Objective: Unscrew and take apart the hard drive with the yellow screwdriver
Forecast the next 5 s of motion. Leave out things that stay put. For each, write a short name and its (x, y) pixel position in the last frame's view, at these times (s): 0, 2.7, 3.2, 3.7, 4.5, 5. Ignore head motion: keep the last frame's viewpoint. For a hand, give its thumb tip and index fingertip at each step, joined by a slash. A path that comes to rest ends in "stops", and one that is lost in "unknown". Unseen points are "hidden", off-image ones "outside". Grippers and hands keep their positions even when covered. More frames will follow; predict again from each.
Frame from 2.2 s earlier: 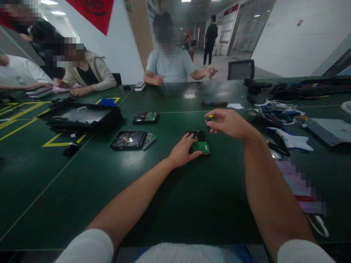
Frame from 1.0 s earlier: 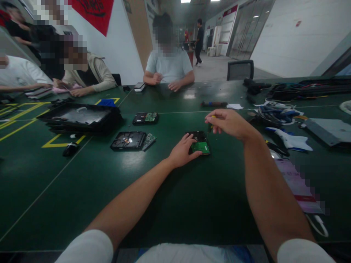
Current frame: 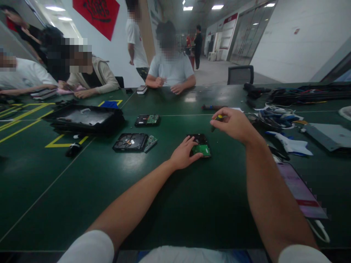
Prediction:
yellow and black screwdriver: (217, 121) (175, 127) (213, 143) (220, 139) (219, 142) (216, 148)
black hard drive with bright green circuit board: (200, 146) (200, 146) (200, 146) (198, 149) (199, 158) (199, 159)
left hand: (202, 155)/(198, 145) (183, 129)/(186, 129) (224, 146)/(227, 138) (192, 134)/(191, 133) (199, 165)/(194, 141) (201, 173)/(196, 145)

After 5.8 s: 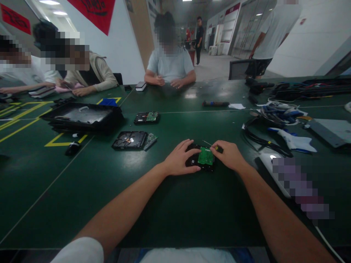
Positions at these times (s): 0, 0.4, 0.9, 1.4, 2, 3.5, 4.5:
yellow and black screwdriver: (214, 147) (217, 145) (213, 147) (212, 148) (215, 147) (229, 132) (203, 106)
left hand: (199, 170)/(200, 151) (199, 170)/(201, 151) (199, 170)/(200, 151) (199, 170)/(200, 151) (199, 169)/(200, 151) (205, 172)/(198, 147) (202, 113)/(207, 96)
right hand: (212, 148)/(212, 150) (214, 146)/(214, 148) (212, 148)/(212, 150) (213, 149)/(211, 150) (213, 148)/(212, 150) (225, 132)/(229, 128) (209, 126)/(214, 121)

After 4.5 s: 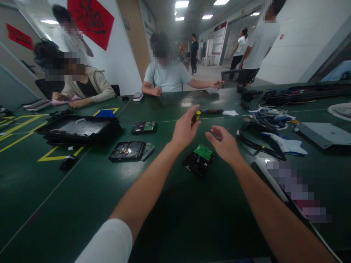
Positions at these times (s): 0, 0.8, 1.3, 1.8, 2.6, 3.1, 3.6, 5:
yellow and black screwdriver: (198, 115) (191, 116) (192, 122) (195, 124) (197, 126) stops
black hard drive with bright green circuit board: (200, 160) (199, 159) (202, 161) (205, 162) stops
left hand: (198, 122)/(201, 107) (195, 121)/(197, 106) (196, 125)/(199, 112) (199, 128)/(202, 115) (200, 130)/(203, 118) (201, 131)/(204, 119) stops
right hand: (205, 134)/(210, 129) (193, 159)/(207, 140) (198, 163)/(205, 141) (201, 150)/(203, 147) stops

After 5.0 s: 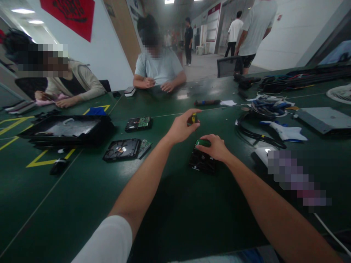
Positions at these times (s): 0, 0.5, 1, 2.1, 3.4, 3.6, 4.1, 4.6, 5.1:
left hand: (198, 125)/(202, 112) (198, 125)/(201, 112) (198, 125)/(202, 112) (198, 125)/(202, 112) (203, 128)/(204, 117) (204, 129)/(204, 117) (202, 129)/(206, 114) (206, 122)/(206, 120) (200, 117)/(203, 119)

